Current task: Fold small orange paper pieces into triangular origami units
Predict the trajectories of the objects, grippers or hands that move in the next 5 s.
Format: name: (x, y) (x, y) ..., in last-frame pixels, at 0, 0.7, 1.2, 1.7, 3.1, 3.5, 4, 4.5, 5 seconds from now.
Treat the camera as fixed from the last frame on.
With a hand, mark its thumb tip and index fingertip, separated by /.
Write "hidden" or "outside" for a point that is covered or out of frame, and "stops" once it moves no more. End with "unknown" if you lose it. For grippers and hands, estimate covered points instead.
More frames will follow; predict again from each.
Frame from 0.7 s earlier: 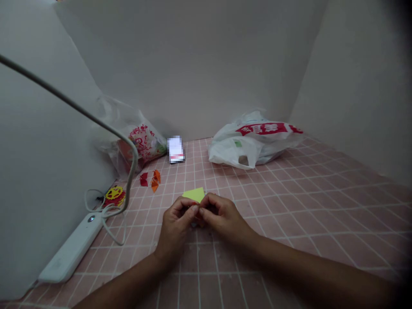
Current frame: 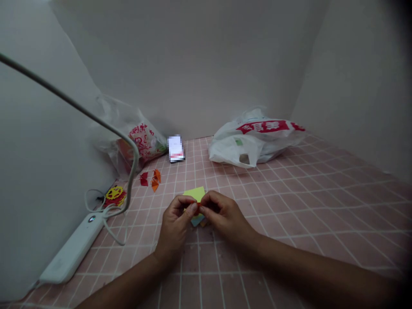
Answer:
small orange origami paper: (198, 207) (198, 209) (198, 212) (197, 215) (202, 212) (202, 214) stops
left hand: (197, 204)/(195, 203) (197, 204)/(195, 205) (196, 203)/(196, 205) (195, 201)/(192, 208) (202, 206)/(202, 209) stops

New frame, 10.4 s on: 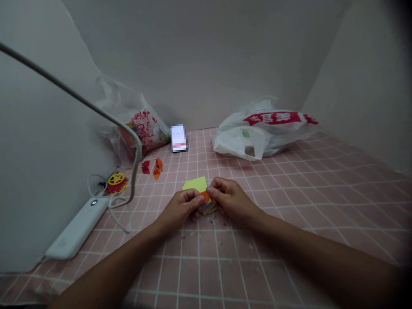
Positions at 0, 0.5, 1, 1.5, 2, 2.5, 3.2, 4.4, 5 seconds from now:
small orange origami paper: (205, 197) (201, 198) (199, 200) (203, 197) (204, 197) (203, 198) (202, 197) (190, 189) (194, 192)
left hand: (207, 197)/(199, 205) (208, 199)/(203, 206) (209, 203)/(203, 208) (207, 200)/(202, 207) (206, 197)/(202, 207) (202, 194)/(201, 201) (201, 192)/(197, 201) (194, 186)/(192, 193) (198, 190)/(194, 197)
right hand: (205, 188)/(214, 196) (204, 194)/(209, 201) (204, 196)/(210, 204) (207, 189)/(216, 197) (205, 191)/(215, 200) (204, 191)/(213, 201) (204, 191)/(212, 201) (200, 193)/(207, 203) (196, 199)/(205, 205)

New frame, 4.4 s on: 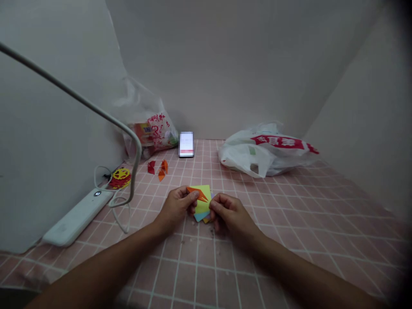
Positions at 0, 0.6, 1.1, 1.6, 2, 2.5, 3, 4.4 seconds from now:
small orange origami paper: (198, 194) (201, 198) (207, 202) (207, 204) (207, 204) (208, 210) (208, 203) (207, 202)
left hand: (202, 192)/(198, 198) (205, 196)/(200, 203) (210, 204)/(207, 202) (209, 203)/(203, 198) (210, 203)/(205, 199) (207, 205)/(204, 202) (207, 204)/(203, 198) (205, 203)/(204, 201)
right hand: (207, 199)/(212, 211) (203, 204)/(210, 212) (208, 200)/(213, 205) (208, 202)/(212, 198) (208, 203)/(212, 197) (210, 205)/(212, 203) (209, 204)/(213, 199) (211, 206)/(210, 205)

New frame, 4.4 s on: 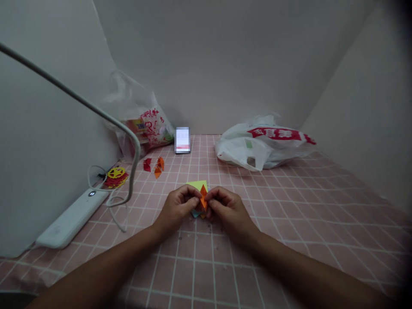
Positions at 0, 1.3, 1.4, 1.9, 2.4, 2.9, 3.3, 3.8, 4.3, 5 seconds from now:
small orange origami paper: (203, 197) (204, 196) (205, 194) (206, 197) (207, 199) (205, 201) (205, 199) (205, 197) (204, 198) (203, 206)
left hand: (201, 199)/(200, 197) (205, 197)/(204, 202) (206, 197)/(204, 203) (207, 199)/(204, 204) (204, 199)/(207, 204) (204, 202)/(203, 209) (206, 198)/(203, 207) (204, 196)/(206, 205) (205, 200)/(201, 199) (202, 200)/(200, 198)
right hand: (208, 201)/(206, 201) (205, 196)/(209, 200) (205, 195)/(210, 201) (206, 194)/(210, 199) (204, 197)/(210, 203) (204, 200)/(210, 204) (207, 196)/(202, 194) (207, 195)/(210, 199) (205, 197)/(208, 202) (206, 201)/(206, 201)

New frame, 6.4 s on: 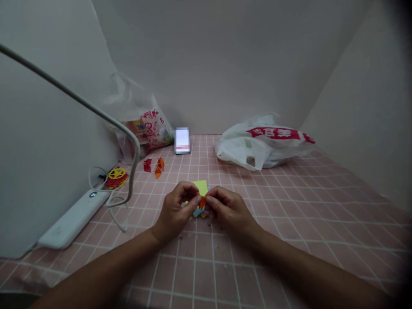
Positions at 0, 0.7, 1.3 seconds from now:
left hand: (200, 197)/(196, 195) (205, 198)/(203, 205) (205, 206)/(203, 213)

